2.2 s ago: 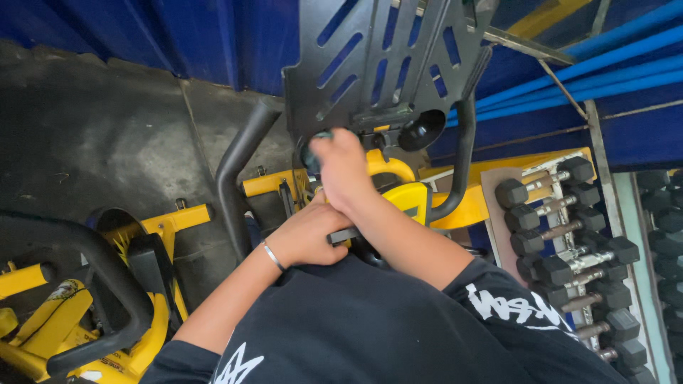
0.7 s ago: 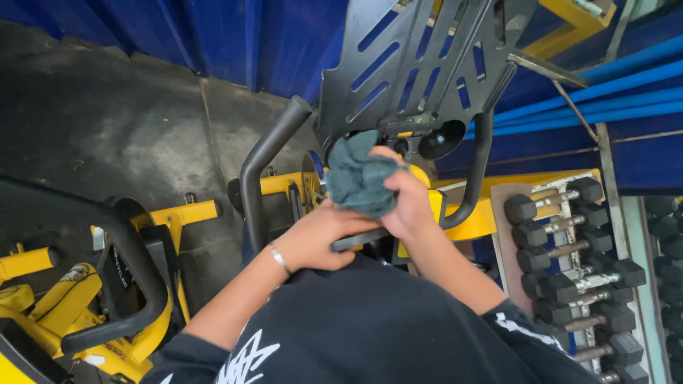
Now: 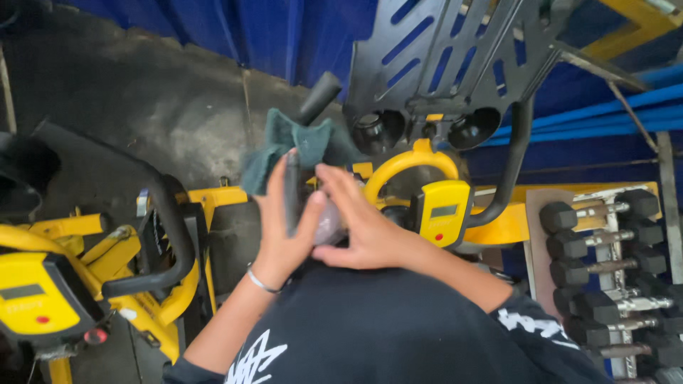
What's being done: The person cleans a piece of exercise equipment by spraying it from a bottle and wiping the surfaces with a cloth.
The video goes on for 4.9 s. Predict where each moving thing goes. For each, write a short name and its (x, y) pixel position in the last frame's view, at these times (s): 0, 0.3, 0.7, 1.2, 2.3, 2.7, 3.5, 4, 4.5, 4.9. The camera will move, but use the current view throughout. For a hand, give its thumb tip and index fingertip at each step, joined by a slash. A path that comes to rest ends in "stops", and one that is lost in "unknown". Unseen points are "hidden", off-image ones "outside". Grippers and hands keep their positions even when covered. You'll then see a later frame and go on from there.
dark green cloth: (293, 144) (301, 171) (266, 180) (244, 191) (311, 136) (261, 184) (255, 175) (261, 116) (292, 153) (296, 171)
clear spray bottle with black trigger: (318, 215) (331, 214) (355, 217) (357, 226) (404, 122) (381, 173) (386, 189) (464, 129) (484, 154) (508, 154)
left hand: (324, 199)/(290, 151) (337, 231)/(307, 162) (252, 180)/(246, 170) (241, 198)/(186, 137) (263, 221)/(299, 178) (264, 218)/(292, 152) (201, 218)/(187, 143) (126, 119)/(79, 96) (123, 195)/(109, 193) (157, 182)/(106, 152)
right hand: (318, 248)/(321, 167) (325, 214)/(332, 161) (339, 222)/(313, 185) (363, 225)/(320, 211) (421, 91)/outside (377, 153)/(332, 99) (377, 182)/(334, 120) (458, 124)/(436, 99) (467, 159)/(431, 111) (525, 144)/(494, 91)

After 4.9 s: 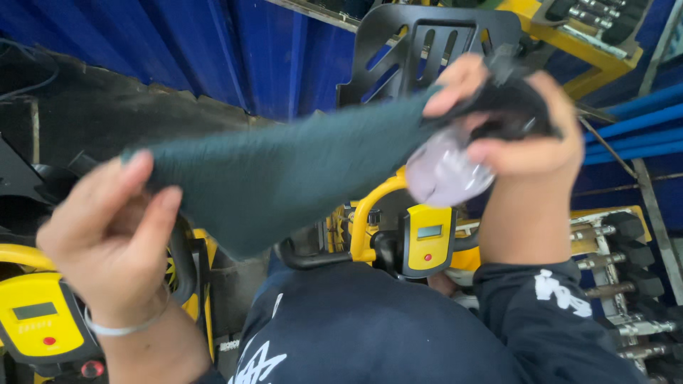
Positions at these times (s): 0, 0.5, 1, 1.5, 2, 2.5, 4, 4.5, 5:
dark green cloth: (288, 171) (433, 87) (427, 98) (421, 100) (428, 99) (424, 104) (293, 142) (276, 196) (289, 240)
clear spray bottle with black trigger: (461, 153) (538, 191) (522, 146) (413, 199) (382, 194) (395, 211) (334, 219) (345, 249) (372, 248)
left hand: (174, 184)/(138, 158) (341, 184)/(352, 173) (369, 148)/(372, 92) (366, 106)/(340, 85) (365, 97)/(347, 88) (357, 107)/(355, 123) (284, 119)/(284, 107) (278, 174)/(270, 158) (304, 248)/(276, 232)
right hand: (473, 144)/(444, 103) (547, 187)/(535, 151) (518, 134)/(527, 91) (408, 203)/(391, 154) (373, 199)/(354, 148) (384, 216)/(363, 180) (322, 190)/(319, 180) (312, 230)/(311, 228) (357, 241)/(344, 227)

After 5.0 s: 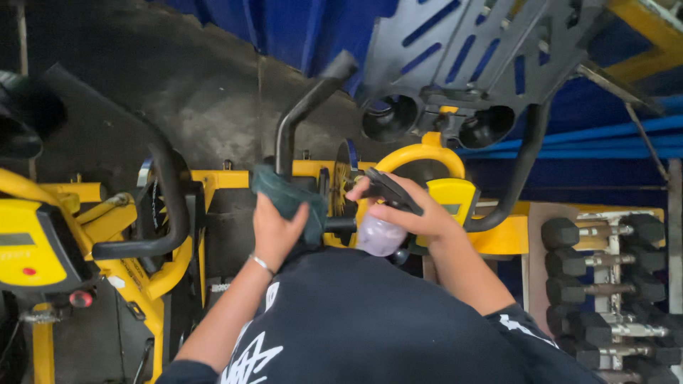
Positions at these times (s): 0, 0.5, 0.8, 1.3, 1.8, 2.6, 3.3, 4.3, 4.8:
dark green cloth: (290, 197) (360, 31) (345, 68) (291, 171) (303, 202) (290, 189) (357, 58) (281, 230) (318, 215)
clear spray bottle with black trigger: (383, 221) (438, 233) (447, 234) (443, 237) (436, 235) (424, 235) (427, 235) (428, 236) (424, 242)
left hand: (305, 208)/(277, 187) (351, 91)/(347, 54) (371, 78)/(360, 47) (301, 181)/(287, 175) (313, 221)/(303, 206) (304, 195)/(284, 172) (370, 77)/(369, 47) (274, 267)/(277, 232) (323, 223)/(322, 219)
right hand: (367, 211)/(355, 193) (455, 222)/(436, 204) (465, 218)/(448, 198) (461, 218)/(446, 195) (452, 215)/(441, 193) (437, 219)/(425, 195) (442, 214)/(424, 194) (438, 218)/(424, 193) (433, 223)/(420, 197)

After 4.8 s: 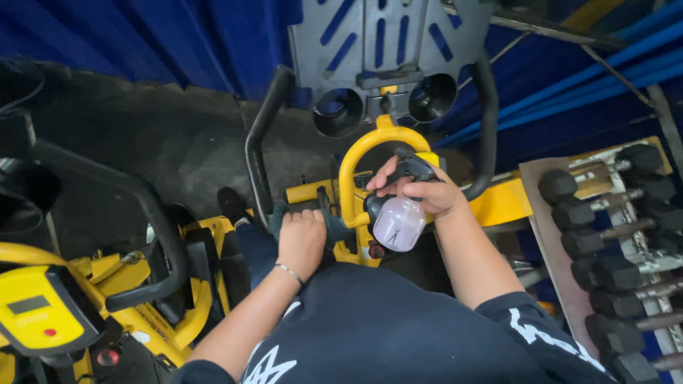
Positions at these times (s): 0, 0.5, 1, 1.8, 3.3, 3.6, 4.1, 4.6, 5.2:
dark green cloth: (309, 221) (351, 236) (288, 222) (339, 226) (341, 167) (356, 158) (352, 200) (376, 177) (416, 166)
clear spray bottle with black trigger: (401, 213) (405, 212) (406, 210) (406, 211) (409, 211) (410, 209) (402, 223) (423, 241) (403, 233)
left hand: (315, 227)/(314, 224) (354, 241)/(349, 226) (295, 254)/(308, 231) (331, 241)/(334, 216) (370, 213)/(367, 182) (367, 177)/(372, 160) (366, 217)/(360, 184) (396, 261)/(394, 203) (420, 244)/(414, 213)
right hand: (403, 193)/(387, 173) (407, 187)/(388, 167) (406, 192)/(387, 172) (412, 192)/(395, 171) (410, 193)/(391, 172) (410, 191)/(390, 169) (397, 206)/(384, 177) (410, 226)/(402, 186) (470, 195)/(454, 186)

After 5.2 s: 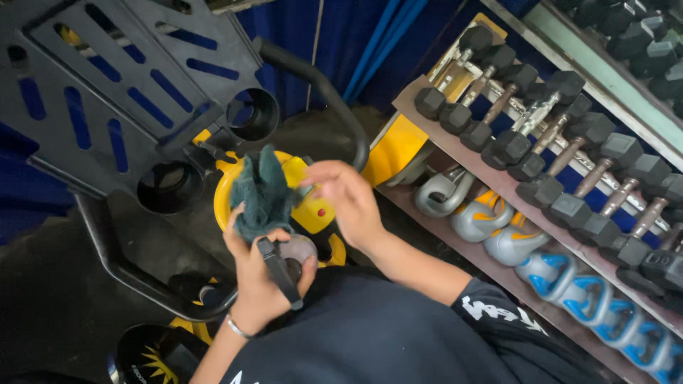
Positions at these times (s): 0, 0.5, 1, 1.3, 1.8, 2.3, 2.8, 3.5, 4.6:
dark green cloth: (263, 196) (379, 166) (338, 220) (299, 173) (326, 220) (298, 211) (316, 185) (374, 195) (369, 180)
clear spray bottle with black trigger: (290, 261) (309, 252) (280, 261) (274, 269) (274, 265) (281, 269) (284, 269) (332, 251) (333, 249)
left hand: (312, 259)/(288, 238) (329, 264)/(325, 214) (305, 264)/(303, 240) (291, 269)/(291, 240) (291, 265)/(293, 238) (297, 269)/(294, 234) (294, 268)/(294, 239) (336, 266)/(327, 244) (330, 262)/(326, 235)
right hand: (319, 196)/(306, 193) (398, 170)/(392, 157) (324, 254)/(320, 224) (295, 196)/(295, 160) (320, 242)/(315, 210) (291, 239)/(292, 208) (323, 189)/(327, 166) (410, 180)/(384, 165) (397, 172)/(384, 165)

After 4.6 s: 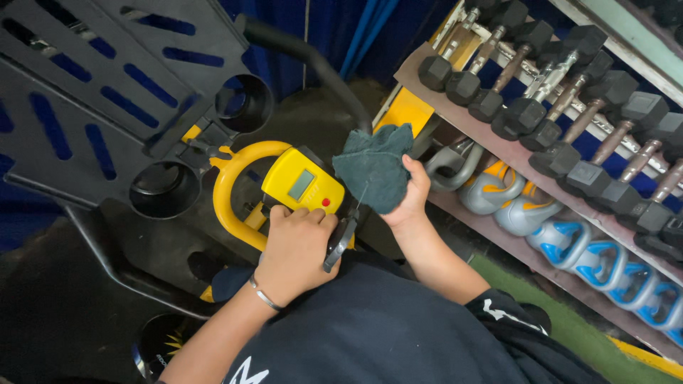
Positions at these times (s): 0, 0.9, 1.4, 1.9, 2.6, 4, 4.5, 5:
dark green cloth: (374, 167) (396, 156) (370, 155) (332, 82) (365, 119) (260, 38) (268, 50) (259, 38)
clear spray bottle with black trigger: (340, 243) (323, 247) (280, 260) (266, 252) (280, 240) (271, 236) (265, 237) (260, 237)
left hand: (338, 258)/(333, 229) (328, 259)/(330, 225) (288, 250)/(294, 228) (264, 254)/(253, 234) (277, 250)/(270, 223) (267, 243)/(265, 222) (263, 242)/(265, 222) (260, 241)/(261, 228)
right hand: (403, 157)/(388, 149) (416, 144)/(407, 138) (355, 160)/(368, 148) (337, 94)/(339, 66) (360, 129)/(375, 103) (256, 53)/(243, 1) (249, 62)/(260, 16) (253, 60)/(248, 8)

